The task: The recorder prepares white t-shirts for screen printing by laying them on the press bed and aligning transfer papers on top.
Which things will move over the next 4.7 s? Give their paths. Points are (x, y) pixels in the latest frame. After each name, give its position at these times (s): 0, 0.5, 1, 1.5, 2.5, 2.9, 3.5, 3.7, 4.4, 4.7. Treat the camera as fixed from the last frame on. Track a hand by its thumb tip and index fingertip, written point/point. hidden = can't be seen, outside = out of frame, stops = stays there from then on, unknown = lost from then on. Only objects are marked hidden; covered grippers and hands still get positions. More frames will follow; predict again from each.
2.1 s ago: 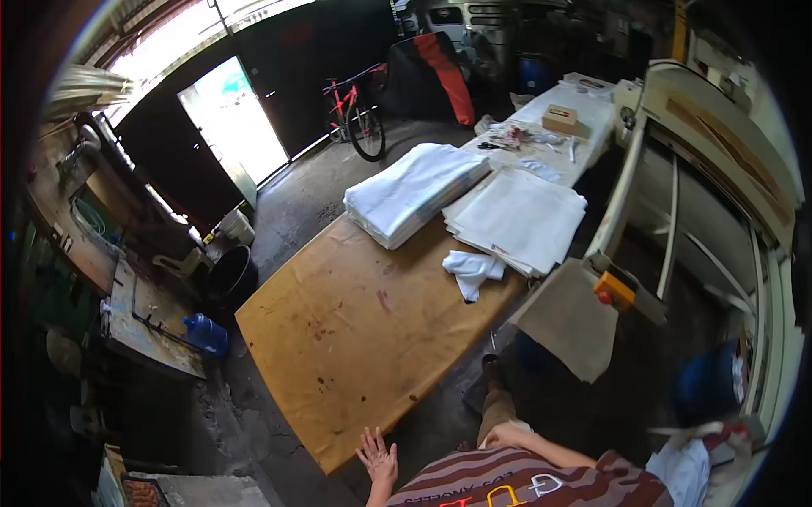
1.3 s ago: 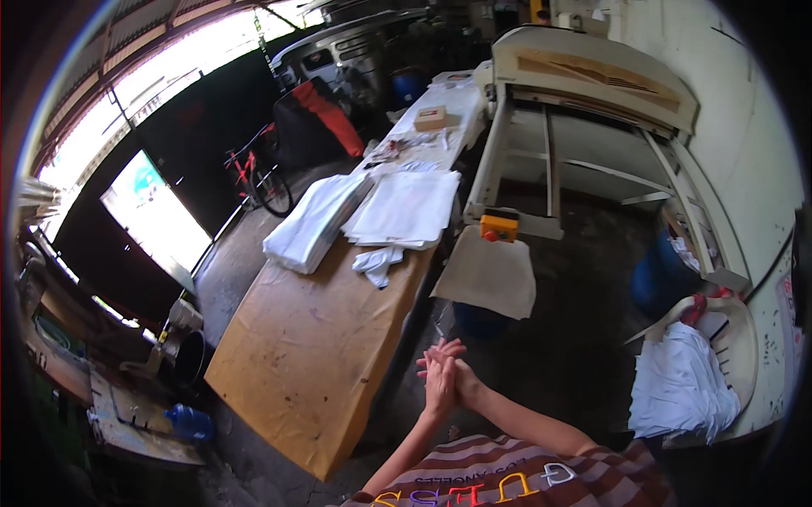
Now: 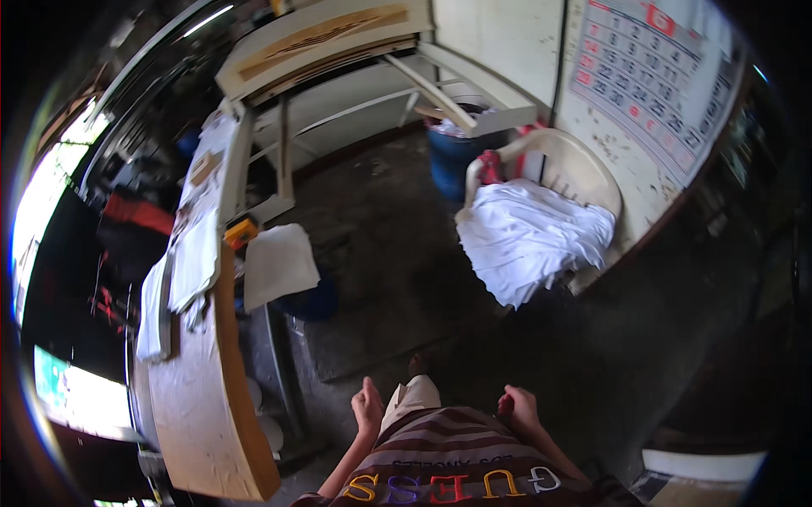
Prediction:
blank white shirt panel: (530, 236) (530, 236) (530, 236) (530, 236) (523, 224) (481, 243) (407, 253) (402, 259) (483, 269) (543, 229)
left hand: (364, 376)/(377, 399) (472, 291)/(486, 279) (320, 219)/(322, 212) (434, 209)/(432, 203) (490, 209)/(473, 206) (467, 219)/(487, 225) (380, 209)/(384, 209) (432, 222)/(433, 229) (508, 232)/(506, 222) (523, 214)/(524, 201)
right hand: (510, 381)/(506, 393) (490, 286)/(480, 281) (541, 260)/(528, 281) (452, 214)/(441, 230) (567, 205)/(562, 203) (518, 249)/(512, 252) (461, 253)/(455, 256) (462, 234)/(454, 210) (511, 226)/(507, 225) (591, 210)/(595, 205)

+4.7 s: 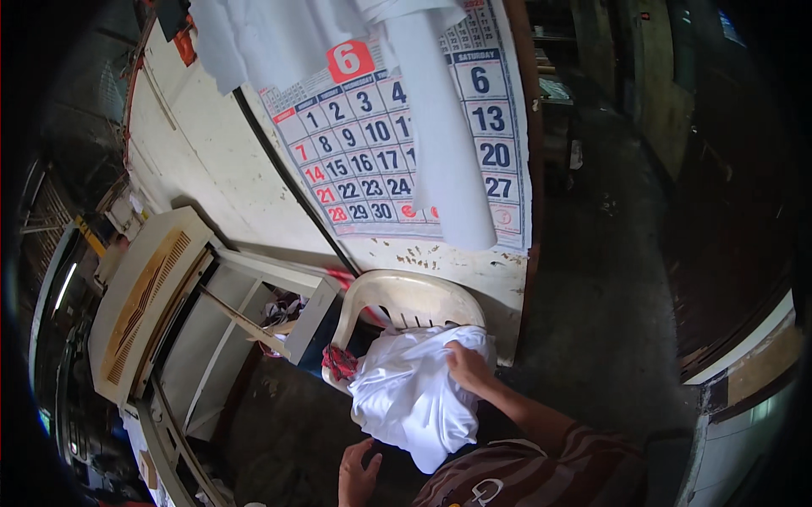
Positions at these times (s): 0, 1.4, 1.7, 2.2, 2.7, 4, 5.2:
white printed shirt panel: hidden hidden hidden (126, 434) (126, 434) (126, 434) (171, 441)
left hand: (378, 457)/(369, 441) (360, 482)/(348, 463) (370, 463)/(364, 453) (377, 470)/(371, 463) (370, 492)/(363, 487) outside (183, 506)/outside
right hand: (446, 362)/(447, 350) (370, 479)/(369, 479) (383, 458)/(382, 463) (390, 467)/(398, 474) (380, 492)/(389, 495) outside (228, 461)/(229, 461)

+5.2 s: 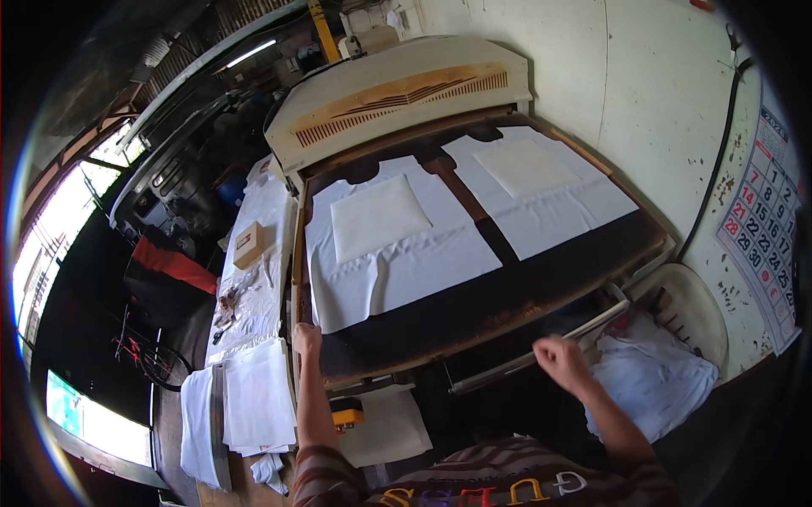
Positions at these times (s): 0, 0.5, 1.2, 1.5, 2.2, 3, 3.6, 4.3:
white printed shirt panel: (396, 253) (367, 345) (379, 345) (362, 312) stops
white printed shirt panel: (543, 190) (542, 187) (533, 223) (532, 296) (533, 273) stops
white transfer paper sheet: (378, 218) (378, 218) (378, 218) (378, 282) (358, 383) (359, 395) (348, 403) (409, 421)
white transfer paper sheet: (525, 166) (525, 166) (525, 166) (525, 166) (533, 255) (512, 282) (367, 415) (403, 453)
left hand: (314, 329)/(312, 329) (285, 452)/(289, 455) (314, 363)/(314, 363) (330, 339)/(331, 344) (333, 457)/(331, 446) (343, 470)/(345, 461) (361, 467)/(368, 471) (421, 502)/(430, 502)
right hand: (543, 349)/(544, 350) (532, 256)/(538, 255) (540, 293)/(543, 292) (514, 411)/(516, 408) (507, 317)/(512, 311) (482, 332)/(486, 334) (382, 485)/(379, 483) (463, 484)/(435, 497)

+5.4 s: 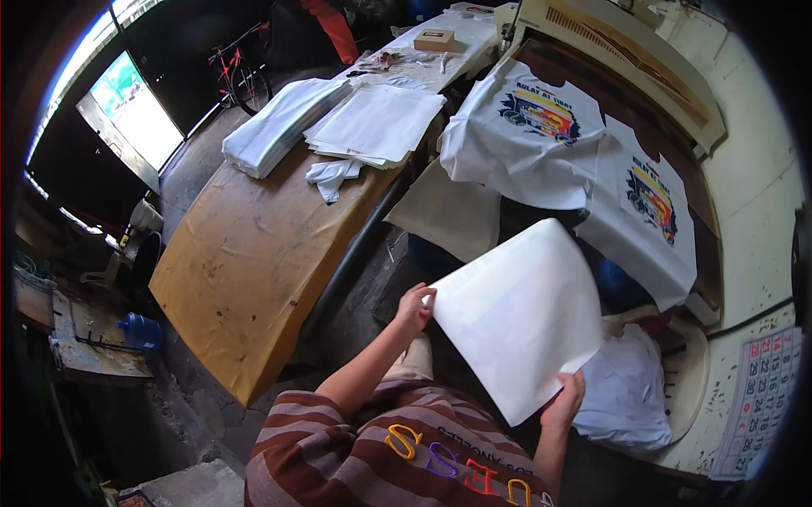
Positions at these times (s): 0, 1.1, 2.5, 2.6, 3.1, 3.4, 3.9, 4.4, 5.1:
white printed shirt panel: (641, 213) (641, 213) (642, 215) (646, 215) (664, 103) (597, 67) (545, 127) (548, 125) (540, 205)
white transfer paper sheet: (518, 319) (437, 225) hidden hidden hidden hidden hidden hidden hidden
white transfer paper sheet: (518, 319) (434, 210) (458, 226) stops
left hand: (434, 289)/(430, 284) (405, 234)/(402, 232) (571, 249)/(566, 256) (571, 249)/(566, 258) outside (488, 12)/(490, 13) (441, 163)/(442, 169) (440, 171)/(441, 179) (430, 297)/(425, 291)
right hand: (563, 373)/(561, 363) (500, 254)/(508, 253) (661, 333)/(657, 328) (664, 339)/(661, 336) (751, 184)/(748, 182) (685, 187)/(681, 189) (619, 236)/(616, 241) (624, 232)/(624, 236) (608, 347)/(611, 341)

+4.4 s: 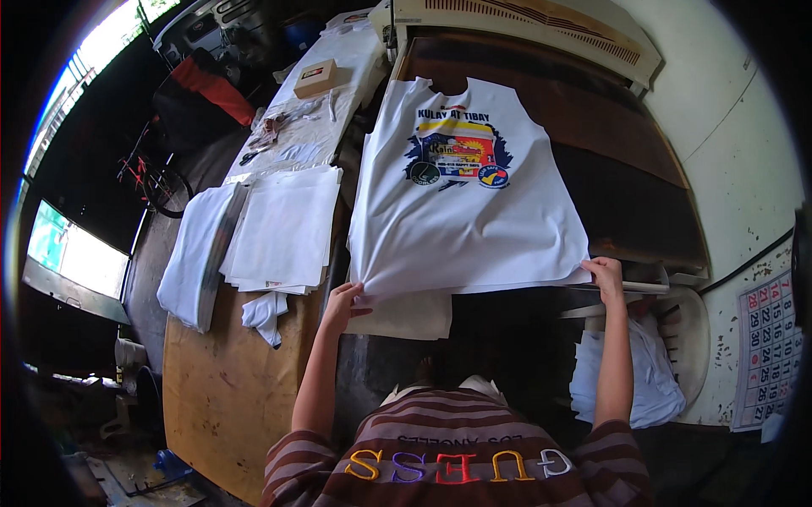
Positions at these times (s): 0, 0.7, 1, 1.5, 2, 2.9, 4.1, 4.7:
white printed shirt panel: (463, 184) (481, 277) (511, 390) outside outside (172, 446) (237, 440) (237, 440)
left hand: (361, 283)/(366, 290) (402, 405)/(396, 396) (424, 491)/(425, 472) outside outside outside (357, 466)/(358, 464) (499, 472)/(498, 464)
right hand: (585, 263)/(586, 267) (594, 365)/(597, 358) (647, 342)/(648, 327) (623, 286)/(610, 272) (209, 394)/(201, 378) (199, 341)/(197, 339) (441, 409)/(438, 410) (557, 466)/(556, 469)

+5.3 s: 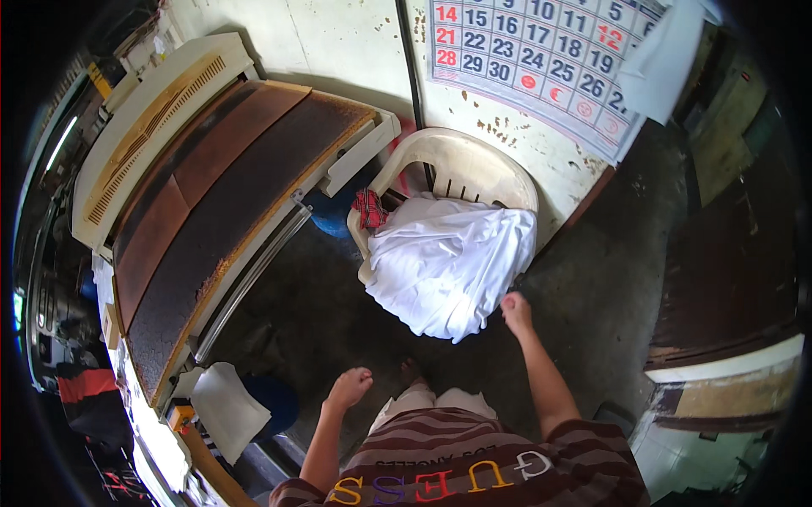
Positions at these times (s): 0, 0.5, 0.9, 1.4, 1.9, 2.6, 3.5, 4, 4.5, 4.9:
blank white shirt panel: (449, 264) (452, 266) (450, 272) (451, 323) (377, 373) (340, 419) (277, 375) (264, 339) (208, 334) (181, 325)
left hand: (373, 381)/(371, 374) (421, 361)/(417, 354) (470, 300)/(456, 276) (468, 352)/(462, 348) (410, 454)/(408, 444) (336, 496)/(346, 488) (198, 451)/(206, 443) (127, 474)/(130, 470) (88, 382)/(94, 372) (106, 398)/(104, 400)
right hand: (507, 301)/(508, 300) (537, 230)/(540, 229) (483, 253)/(481, 256) (420, 329)/(423, 329) (324, 450)/(326, 449) (273, 471)/(273, 468) (236, 320)/(231, 320) (378, 91)/(369, 88) (193, 120)/(197, 123) (123, 375)/(122, 373)

